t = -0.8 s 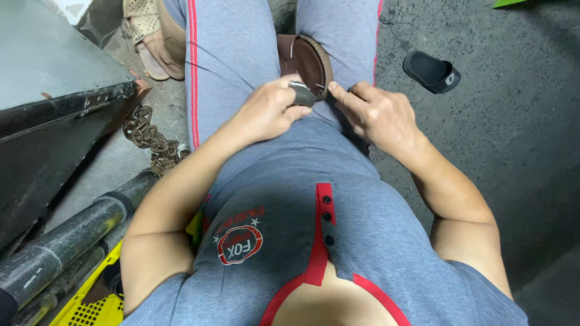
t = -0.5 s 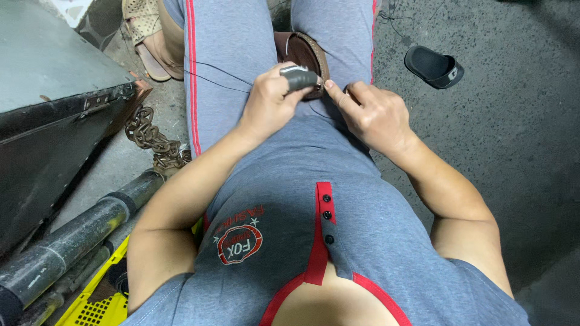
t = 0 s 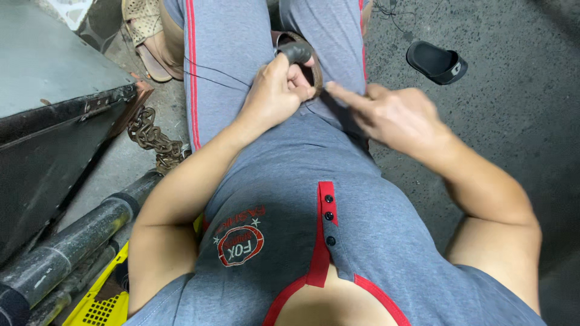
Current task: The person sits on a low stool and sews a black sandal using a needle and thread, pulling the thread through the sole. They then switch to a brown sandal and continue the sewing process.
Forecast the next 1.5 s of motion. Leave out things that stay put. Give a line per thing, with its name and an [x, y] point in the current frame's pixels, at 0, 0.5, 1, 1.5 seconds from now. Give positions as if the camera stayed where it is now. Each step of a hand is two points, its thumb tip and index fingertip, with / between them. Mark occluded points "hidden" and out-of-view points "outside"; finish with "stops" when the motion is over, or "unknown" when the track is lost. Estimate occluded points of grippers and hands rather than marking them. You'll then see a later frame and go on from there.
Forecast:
wooden-handled sewing awl: [352, 96] [360, 102] [343, 112] hidden
black thread: [227, 78] [249, 79] [244, 79] [329, 80]
left hand: [313, 92]/[310, 66] [299, 102]/[296, 100] [312, 98]/[310, 105] [303, 92]/[297, 97]
right hand: [351, 113]/[330, 86] [338, 111]/[341, 89] [329, 112]/[331, 104] [450, 43]/[443, 43]

